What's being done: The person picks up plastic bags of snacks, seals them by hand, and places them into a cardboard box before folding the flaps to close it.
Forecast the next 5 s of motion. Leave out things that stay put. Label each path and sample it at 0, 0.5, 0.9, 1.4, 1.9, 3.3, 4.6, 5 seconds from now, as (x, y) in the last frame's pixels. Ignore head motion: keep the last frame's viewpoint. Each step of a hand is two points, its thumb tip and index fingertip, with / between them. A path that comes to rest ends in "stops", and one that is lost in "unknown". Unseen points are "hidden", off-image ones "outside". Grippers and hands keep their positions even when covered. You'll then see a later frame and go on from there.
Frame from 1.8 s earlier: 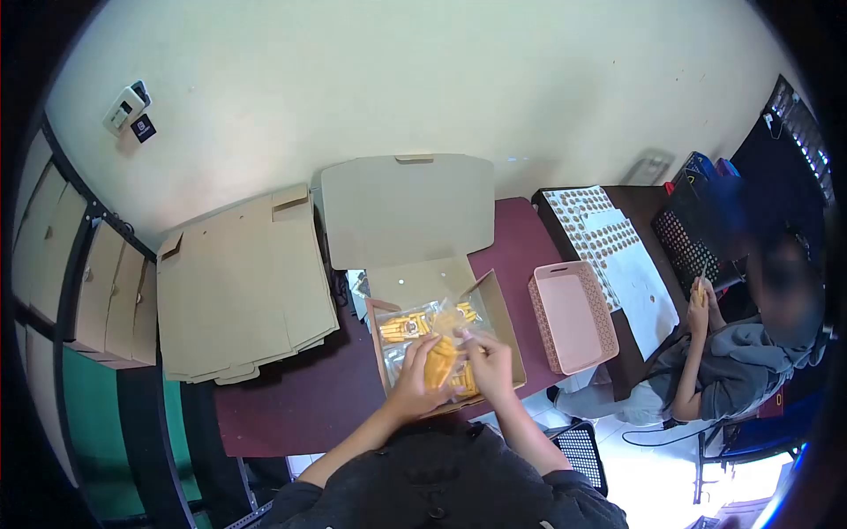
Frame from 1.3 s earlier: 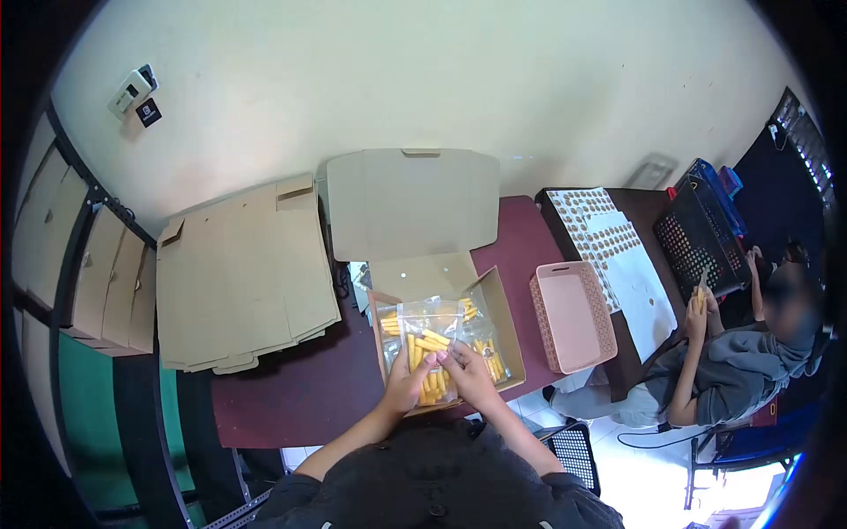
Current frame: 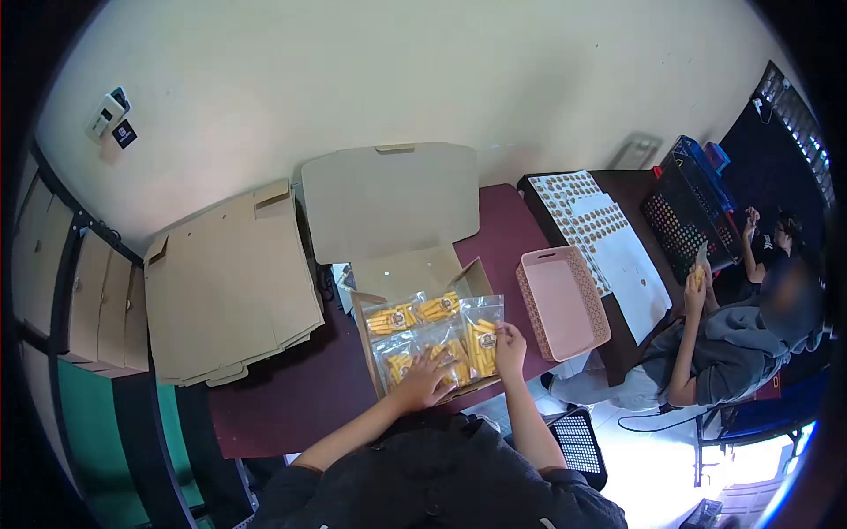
left hand: (452, 387)/(457, 361) (457, 381)/(454, 359) (424, 372)/(411, 355) (420, 367)/(409, 353) (411, 336)/(400, 313) (429, 378)/(402, 350) (422, 369)/(393, 343) (429, 363)/(403, 347)
right hand: (500, 324)/(497, 327) (477, 346)/(479, 326) (463, 356)/(459, 337) (450, 366)/(441, 349) (446, 324)/(434, 306) (450, 376)/(437, 356) (454, 363)/(453, 334) (458, 359)/(452, 335)

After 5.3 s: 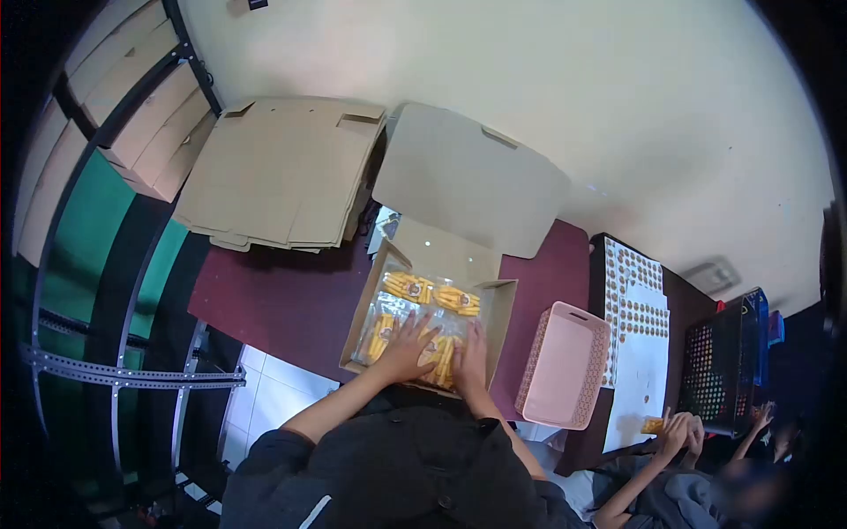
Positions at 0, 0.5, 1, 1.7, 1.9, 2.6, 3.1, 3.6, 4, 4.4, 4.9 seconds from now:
clear zip bag of yellow snack sticks: (655, 426) (655, 426) (655, 426) (655, 426) (655, 426) (590, 377) (540, 333) (524, 335) (525, 340) (517, 353) (518, 377)
left hand: (435, 359)/(434, 324) (431, 369)/(436, 340) (421, 348)/(420, 319) (450, 357)/(456, 327) (500, 383)/(520, 365) (555, 395)/(578, 383) (498, 333)/(497, 318) (498, 329)/(496, 316) (495, 334)/(494, 315) (492, 344)/(496, 331) (503, 383)/(508, 342)
right hand: (456, 344)/(472, 322) (452, 353)/(462, 335) (454, 350)/(462, 333) (496, 363)/(497, 352) (547, 377)/(551, 366) (569, 382)/(575, 381) (511, 332)/(507, 321) (509, 336)/(504, 322) (515, 340)/(507, 328) (514, 349)/(510, 338) (523, 356)/(521, 344)

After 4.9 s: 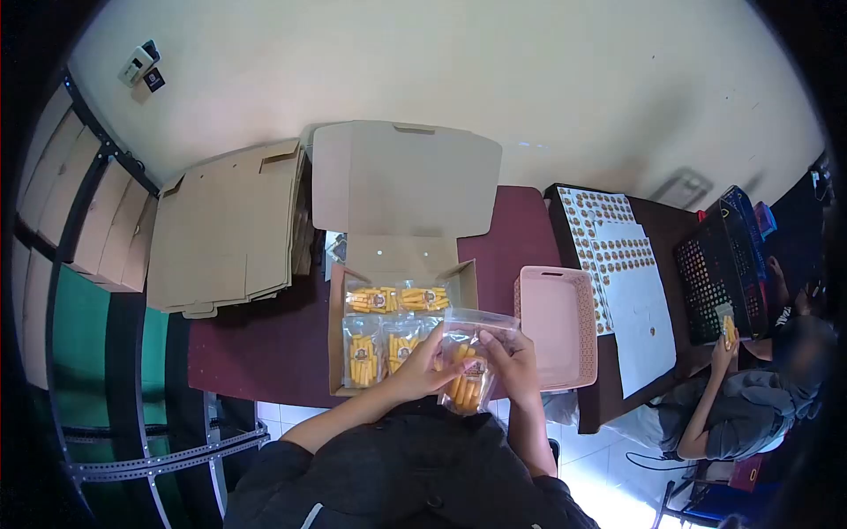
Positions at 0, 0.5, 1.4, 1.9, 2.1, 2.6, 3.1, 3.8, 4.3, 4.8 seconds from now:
clear zip bag of yellow snack sticks: (471, 364) (479, 346) (427, 353) (446, 355) (438, 352) (419, 353) (416, 344) (423, 335) (439, 334) (474, 358)
left hand: (471, 370)/(467, 328) (471, 358)/(470, 337) (441, 342)/(445, 316) (463, 370)/(457, 322) (458, 363)/(445, 313) (449, 371)/(437, 316) (442, 348)/(434, 308) (432, 340)/(433, 319) (445, 348)/(432, 317) (476, 375)/(462, 327)
right hand: (484, 338)/(480, 326) (483, 340)/(478, 332) (464, 332)/(457, 317) (471, 337)/(463, 331) (467, 336)/(460, 328) (465, 337)/(453, 333) (462, 332)/(454, 321) (444, 349)/(434, 333) (459, 340)/(445, 328) (490, 323)/(481, 327)

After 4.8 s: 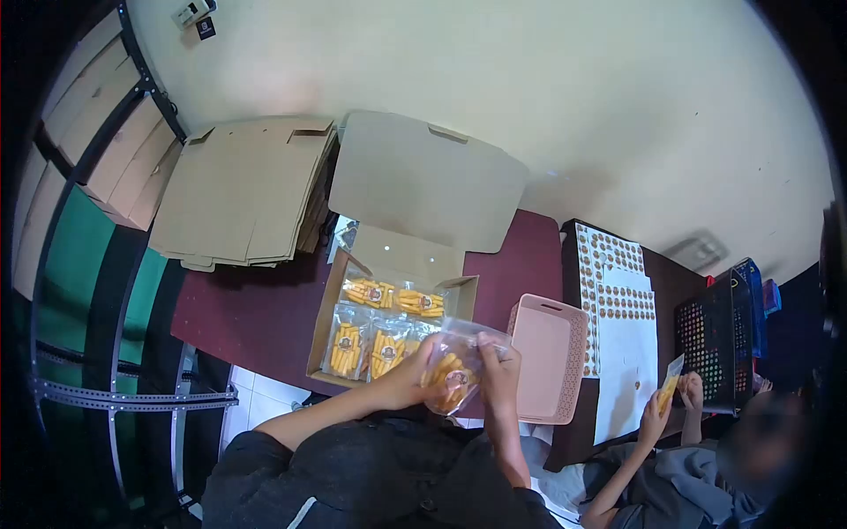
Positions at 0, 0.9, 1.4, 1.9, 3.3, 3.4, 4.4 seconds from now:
clear zip bag of yellow snack sticks: (455, 370) (410, 340) (415, 360) (424, 359) (405, 351) (403, 357) (397, 353)
left hand: (454, 389)/(451, 338) (412, 335)/(413, 315) (408, 339)/(420, 334) (410, 341)/(417, 312) (400, 344)/(398, 325) (397, 341)/(397, 321) (404, 335)/(414, 325)
right hand: (480, 341)/(470, 343) (419, 326)/(419, 305) (438, 336)/(438, 339) (463, 348)/(451, 345) (426, 340)/(434, 337) (426, 339)/(429, 341) (421, 335)/(418, 327)

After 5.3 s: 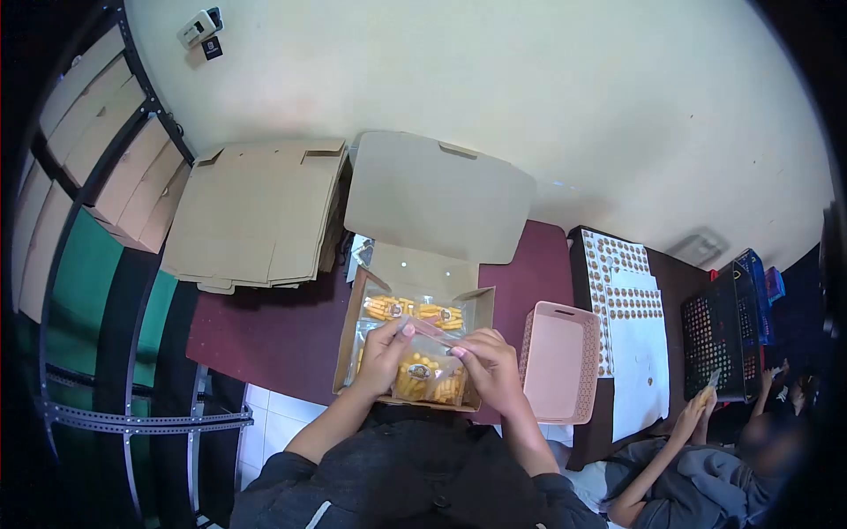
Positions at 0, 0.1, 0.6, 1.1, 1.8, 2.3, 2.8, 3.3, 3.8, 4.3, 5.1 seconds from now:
clear zip bag of yellow snack sticks: (423, 364) (422, 374) (438, 359) (426, 358) (449, 333) (463, 331) (427, 345) (434, 352) (421, 350) (432, 354) (416, 305)
left hand: (411, 327)/(431, 331) (411, 331)/(435, 338) (432, 350)/(450, 355) (429, 354)/(442, 354) (395, 339)/(435, 343) (383, 336)/(427, 334) (429, 351)/(439, 348) (421, 379)/(422, 351) (392, 334)/(390, 336) (409, 339)/(409, 336) (381, 291)/(378, 288)
right hand: (458, 352)/(455, 346) (462, 352)/(460, 351) (474, 333)/(460, 339) (450, 349)/(444, 367) (482, 346)/(476, 338) (483, 338)/(476, 337) (451, 356)/(451, 364) (473, 343)/(474, 331) (459, 349)/(452, 348) (479, 335)/(474, 346) (458, 294)/(453, 298)

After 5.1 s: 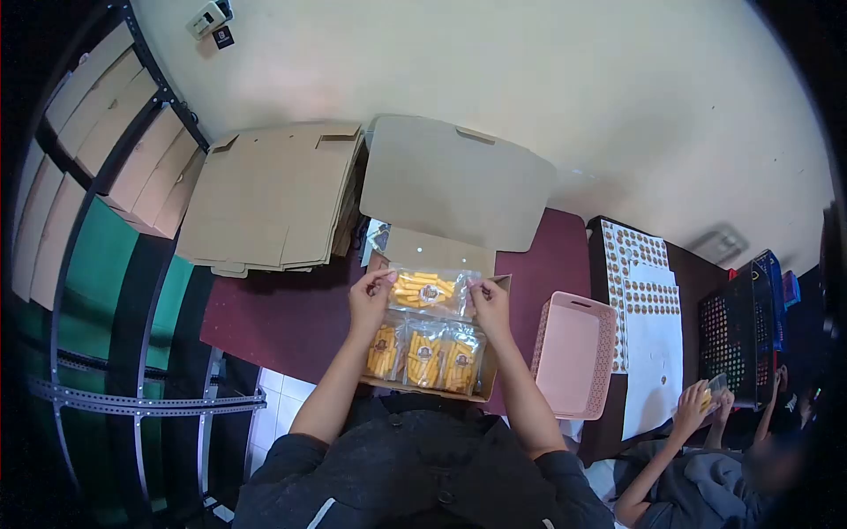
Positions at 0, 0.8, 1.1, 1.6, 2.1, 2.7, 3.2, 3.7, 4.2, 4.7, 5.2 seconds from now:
clear zip bag of yellow snack sticks: (429, 291) (421, 304) (418, 305) (427, 301) (409, 300) stops
clear zip bag of yellow snack sticks: (711, 394) (711, 394) (711, 394) (711, 394) (580, 377) (556, 365) (524, 310) (458, 308) (454, 320) (464, 319) (463, 320)
left hand: (393, 276)/(391, 273) (391, 292)/(387, 287) (388, 296)/(384, 286) (406, 299)/(395, 277) (543, 398)/(559, 390) (529, 388)/(535, 382) (524, 321)/(519, 315) (441, 322)/(445, 315) (431, 322)/(440, 318) (460, 342)/(457, 311) (461, 346)/(459, 315)
right hand: (472, 281)/(468, 285) (453, 304)/(457, 307) (451, 307)/(453, 311) (496, 313)/(501, 320) (578, 384)/(589, 377) (553, 367)/(564, 364) (533, 320)/(533, 311) (456, 322)/(459, 311) (459, 324)/(452, 315) (466, 329)/(457, 325) (464, 330)/(458, 328)

